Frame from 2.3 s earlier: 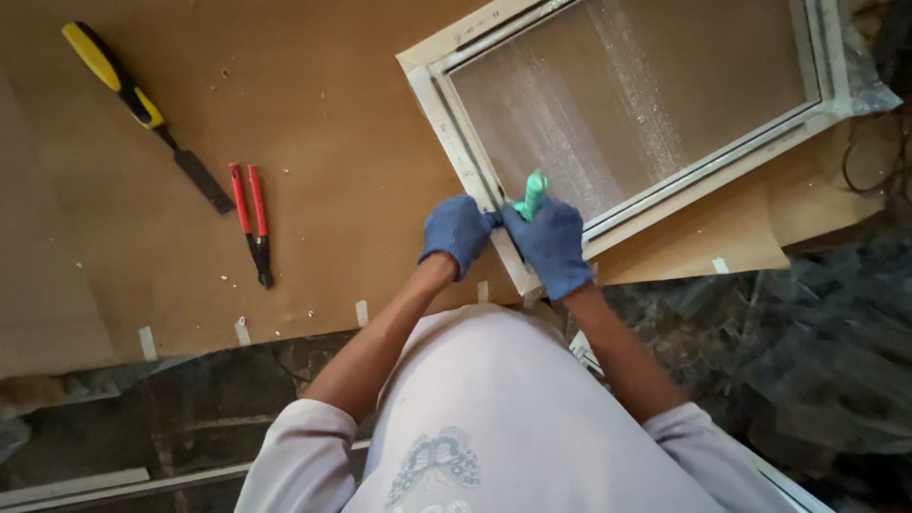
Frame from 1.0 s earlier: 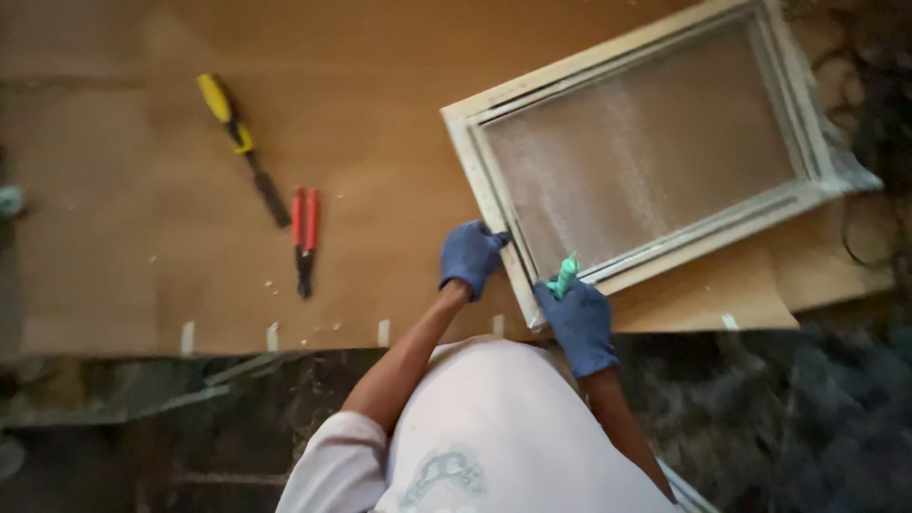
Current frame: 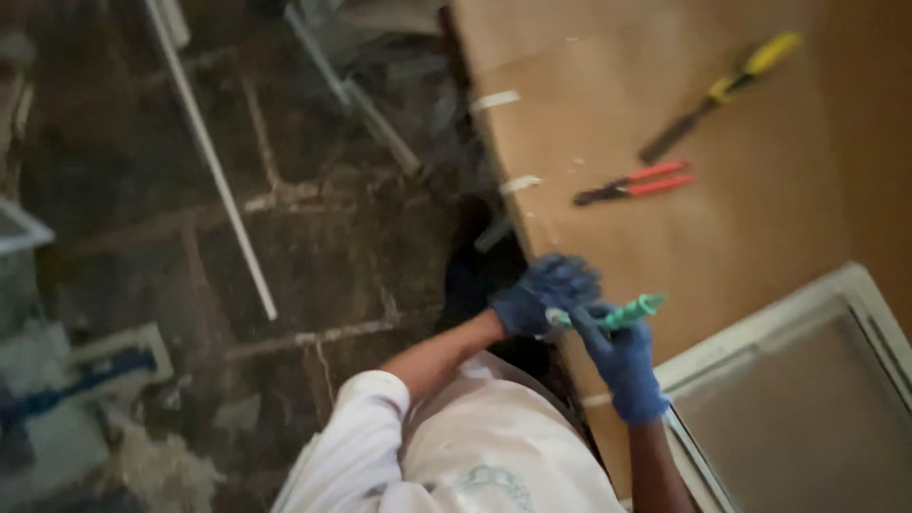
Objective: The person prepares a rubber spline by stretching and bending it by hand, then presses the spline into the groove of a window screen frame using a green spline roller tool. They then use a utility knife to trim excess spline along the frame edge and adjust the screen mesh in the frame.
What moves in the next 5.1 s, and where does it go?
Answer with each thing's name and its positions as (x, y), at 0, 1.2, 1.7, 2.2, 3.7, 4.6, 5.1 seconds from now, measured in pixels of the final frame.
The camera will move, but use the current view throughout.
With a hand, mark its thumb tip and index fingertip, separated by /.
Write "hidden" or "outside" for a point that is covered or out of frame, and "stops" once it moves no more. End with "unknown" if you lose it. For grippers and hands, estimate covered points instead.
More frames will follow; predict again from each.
green spline roller: (616, 316) hidden hidden (530, 391) (811, 452) outside outside
black rubber spline: hidden hidden hidden (481, 281) (774, 362) (805, 335) (805, 335)
white window screen frame: (805, 449) (805, 449) (805, 449) (805, 449) (805, 449) outside outside
left hand: (575, 316)/(592, 292) (421, 159)/(423, 166) (403, 158)/(409, 155) (465, 273)/(484, 257) (796, 378)/(820, 364) (751, 359)/(724, 337) (656, 428)/(629, 419)

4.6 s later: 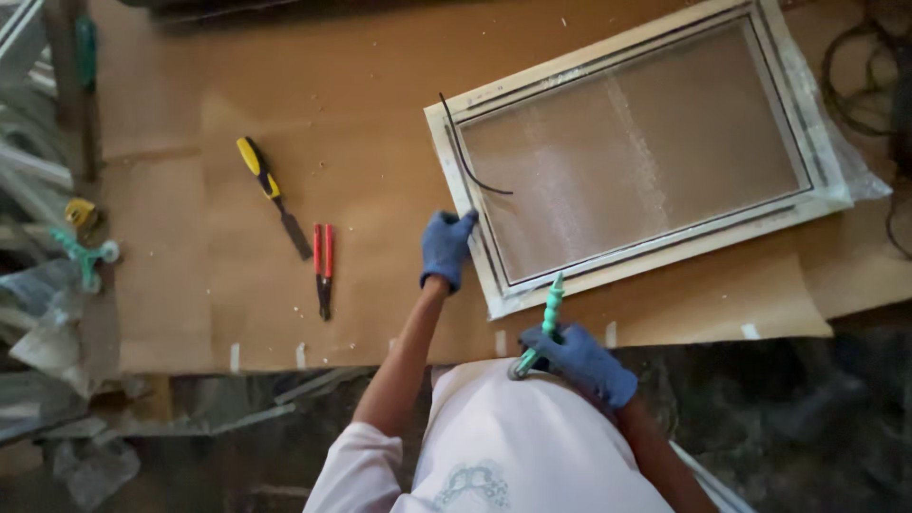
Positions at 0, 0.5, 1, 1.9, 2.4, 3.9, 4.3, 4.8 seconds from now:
green spline roller: (546, 328) (645, 284) (445, 287) (387, 224) stops
black rubber spline: (463, 160) (463, 160) (507, 212) (540, 283) (526, 350) (489, 466) (488, 467) (495, 359)
white window screen frame: (637, 151) (660, 164) (646, 178) stops
left hand: (475, 207)/(460, 217) (529, 292)/(520, 310) (490, 203)/(482, 198) (513, 301)/(524, 283) (488, 352)/(486, 343) (450, 464)/(437, 434) (430, 463)/(420, 436) (462, 370)/(448, 350)
right hand: (534, 338)/(526, 341) (612, 295)/(604, 288) (460, 292)/(460, 276) (543, 301)/(544, 282) (517, 368)/(543, 350) (569, 465)/(604, 442) (606, 459)/(624, 437) (549, 374)/(538, 326)

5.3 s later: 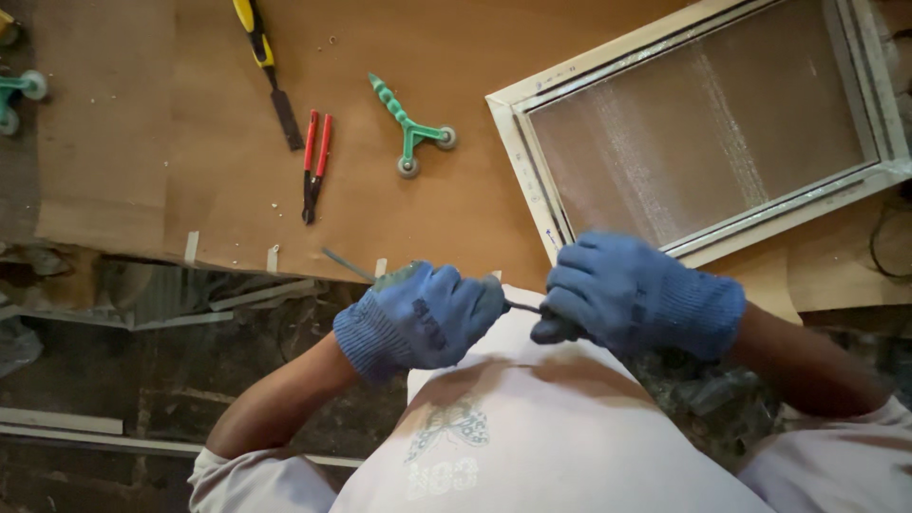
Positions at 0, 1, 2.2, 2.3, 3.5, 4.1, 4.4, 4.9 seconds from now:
black rubber spline: (510, 304) (515, 304) (508, 394) (514, 374) (502, 369) (484, 363) (484, 353) (519, 278)
left hand: (485, 299)/(483, 284) (496, 325)/(497, 310) (476, 405)/(465, 387) (491, 392)/(475, 376) (472, 394)/(464, 380) (444, 385)/(428, 372) (433, 369)/(424, 359) (490, 292)/(482, 283)
right hand: (545, 337)/(568, 311) (594, 341)/(599, 314) (612, 415)/(603, 380) (597, 396)/(592, 364) (567, 383)/(571, 355) (569, 384)/(571, 356) (573, 379)/(573, 353) (561, 300)/(561, 273)

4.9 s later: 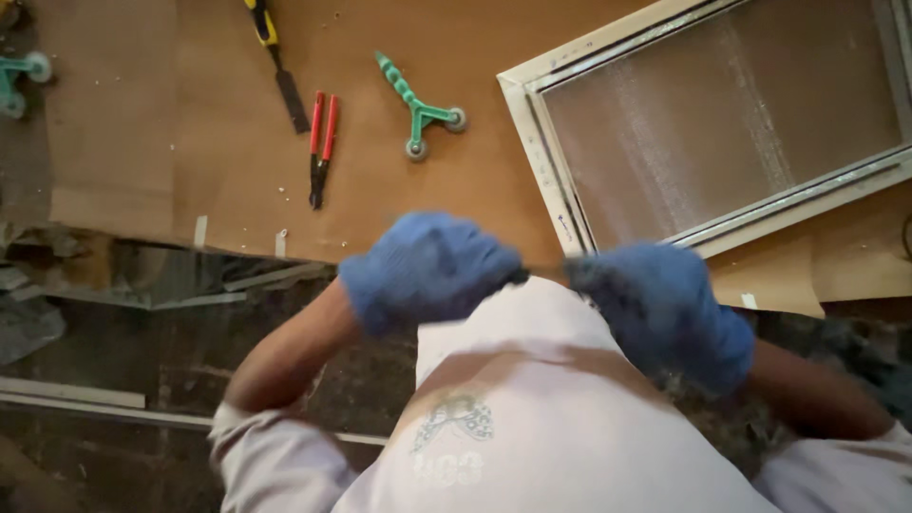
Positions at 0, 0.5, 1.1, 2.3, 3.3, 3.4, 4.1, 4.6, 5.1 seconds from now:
black rubber spline: (536, 269) (545, 215) (517, 197) (471, 301) (473, 277) (470, 277) (496, 228) (521, 165) (542, 110)
left hand: (505, 284)/(497, 275) (497, 222)/(509, 215) (479, 219)/(489, 214) (401, 292)/(385, 281) (331, 273)/(331, 255) (330, 272)/(329, 255) (426, 250)/(408, 248) (479, 173)/(472, 173) (514, 70)/(517, 80)
right hand: (579, 293)/(579, 265) (611, 260)/(623, 181) (583, 239)/(579, 184) (581, 301)/(561, 284) (643, 262)/(613, 257) (645, 257)/(616, 253) (611, 214)/(595, 203) (612, 154)/(586, 145) (586, 178)/(583, 171)

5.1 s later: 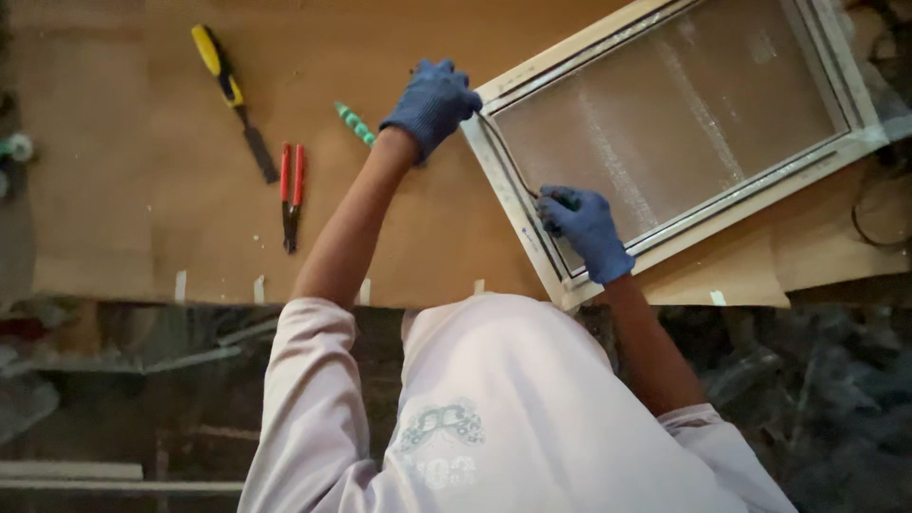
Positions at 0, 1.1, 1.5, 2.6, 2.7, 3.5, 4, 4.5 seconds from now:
black rubber spline: (497, 140) (485, 275) (506, 364) (469, 341) (470, 338) (471, 325) (463, 315) (518, 284)
left hand: (466, 106)/(470, 115) (455, 300)/(457, 289) (477, 406)/(481, 346) (368, 371)/(380, 340) (356, 374)/(376, 340) (340, 365)/(362, 327) (320, 354)/(341, 320) (427, 346)/(431, 336)
right hand: (548, 199)/(545, 192) (521, 275)/(508, 265) (580, 334)/(565, 323) (612, 322)/(582, 304) (622, 316)/(583, 299) (632, 300)/(589, 284) (629, 290)/(592, 275) (652, 237)/(632, 226)

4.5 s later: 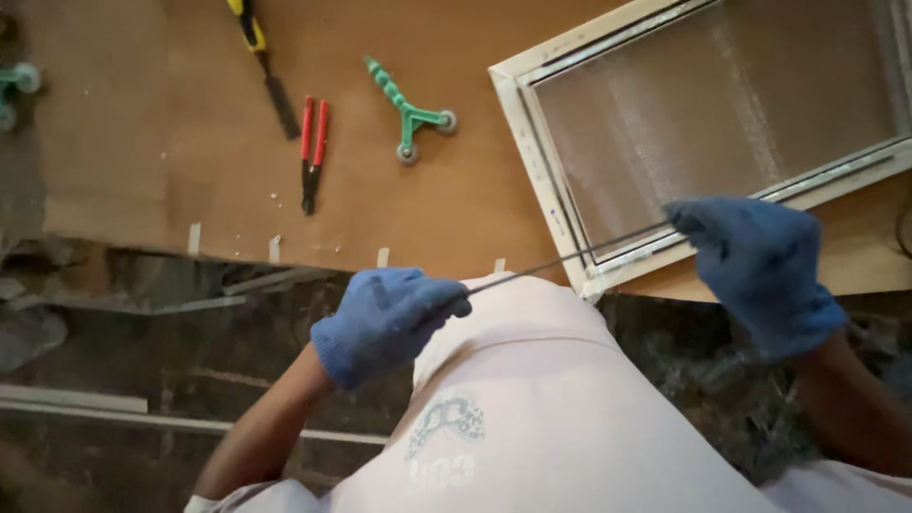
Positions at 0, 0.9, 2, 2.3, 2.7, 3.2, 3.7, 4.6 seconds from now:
black rubber spline: (553, 262) (505, 215) (454, 186) (448, 188) (443, 187) (436, 188) (417, 177) (364, 165)
left hand: (455, 317)/(461, 308) (481, 225)/(486, 216) (414, 148)/(437, 148) (400, 145)/(422, 144) (388, 142)/(413, 139) (376, 142)/(403, 139) (362, 135)/(386, 130) (333, 147)/(312, 134)
right hand: (697, 224)/(678, 211) (533, 225)/(528, 196) (502, 229)/(487, 226) (496, 231)/(482, 230) (496, 231)/(481, 228) (494, 233)/(480, 232) (475, 216)/(461, 222) (416, 128)/(424, 85)

